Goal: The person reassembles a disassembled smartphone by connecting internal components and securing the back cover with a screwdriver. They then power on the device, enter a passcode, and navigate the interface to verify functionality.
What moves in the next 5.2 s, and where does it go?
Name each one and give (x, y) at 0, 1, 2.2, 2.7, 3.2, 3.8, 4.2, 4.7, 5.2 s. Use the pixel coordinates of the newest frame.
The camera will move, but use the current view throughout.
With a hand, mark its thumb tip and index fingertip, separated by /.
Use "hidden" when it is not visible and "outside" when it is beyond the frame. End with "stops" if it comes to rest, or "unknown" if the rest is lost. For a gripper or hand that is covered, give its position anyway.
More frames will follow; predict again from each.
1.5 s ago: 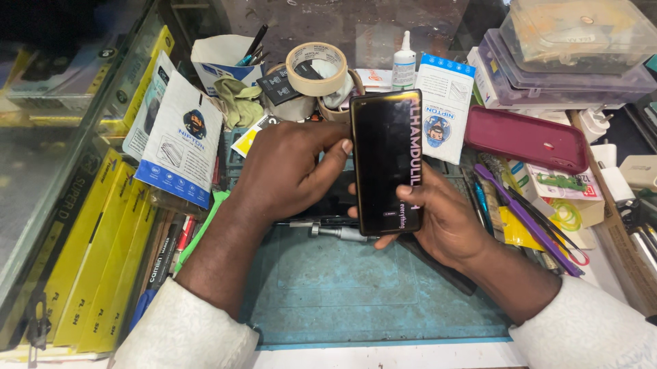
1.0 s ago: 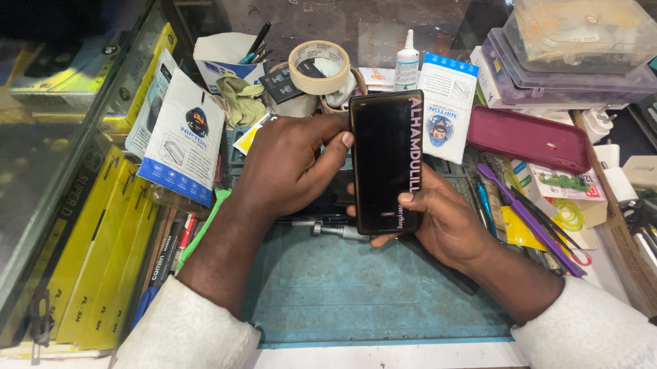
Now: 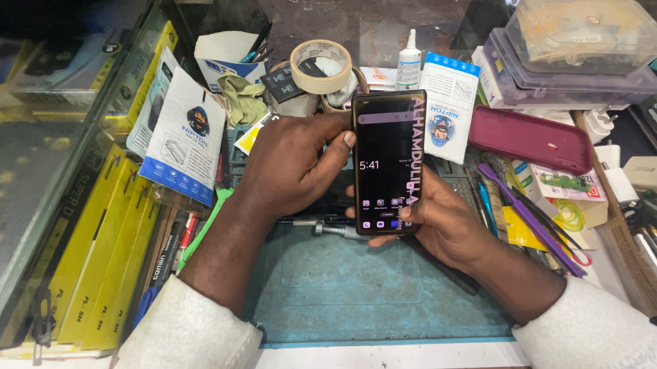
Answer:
left hand: (348, 136)/(354, 130) (349, 141)/(356, 131) (360, 147)/(360, 140) (357, 146)/(359, 138) (358, 147)/(358, 140) (352, 132)/(357, 118) (353, 133)/(356, 113) (347, 127)/(354, 116) (344, 125)/(353, 119)
right hand: (399, 205)/(375, 160) (406, 193)/(377, 163) (391, 200)/(384, 167) (398, 196)/(381, 164) (411, 191)/(383, 159) (405, 203)/(382, 165) (407, 200)/(378, 167) (431, 176)/(381, 160) (383, 208)/(382, 169)

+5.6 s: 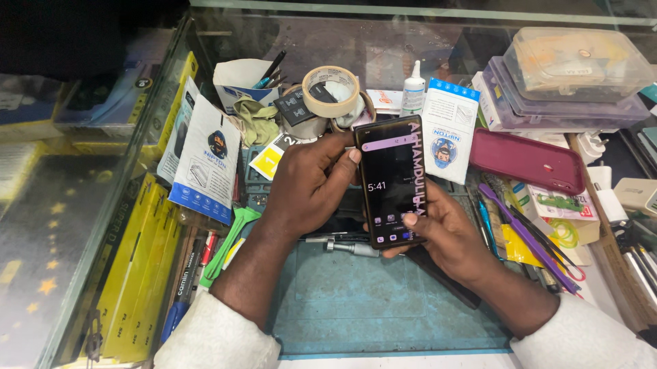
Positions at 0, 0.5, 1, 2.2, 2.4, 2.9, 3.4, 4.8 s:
black smartphone with lit screen: (392, 182) (393, 179) (399, 182) (403, 177) (403, 177) (403, 177) (404, 177) (390, 186)
left hand: (356, 152)/(362, 141) (356, 157)/(361, 143) (361, 159)/(366, 140) (380, 203)/(366, 118) (378, 208)/(363, 110) (378, 203)/(362, 114) (377, 195)/(364, 118) (367, 161)/(362, 128)
right hand: (404, 214)/(387, 186) (424, 206)/(391, 184) (390, 222)/(390, 193) (411, 208)/(399, 185) (413, 214)/(400, 182) (413, 212)/(398, 181) (412, 214)/(397, 181) (407, 215)/(387, 189)

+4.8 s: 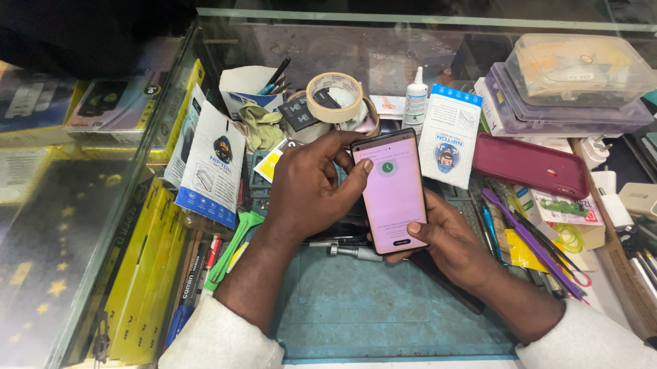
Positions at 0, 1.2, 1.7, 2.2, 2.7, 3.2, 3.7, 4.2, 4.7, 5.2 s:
black smartphone with lit screen: (391, 192) (389, 191) (388, 193) (388, 192) (389, 193) (389, 193) (390, 192) (405, 193) (403, 194) (415, 195)
left hand: (368, 167)/(364, 135) (351, 150)/(360, 128) (345, 147)/(362, 131) (350, 149)/(361, 131) (352, 153)/(363, 132) (352, 154)/(363, 133) (359, 160)/(362, 130) (367, 178)/(378, 135) (368, 168)/(375, 132) (374, 168)/(378, 134)
right hand: (409, 221)/(389, 194) (417, 213)/(386, 189) (409, 226)/(383, 191) (432, 195)/(384, 196) (400, 223)/(382, 196) (416, 213)/(386, 192) (404, 219)/(385, 198) (397, 220)/(398, 203) (414, 213)/(397, 201) (428, 212)/(407, 199)

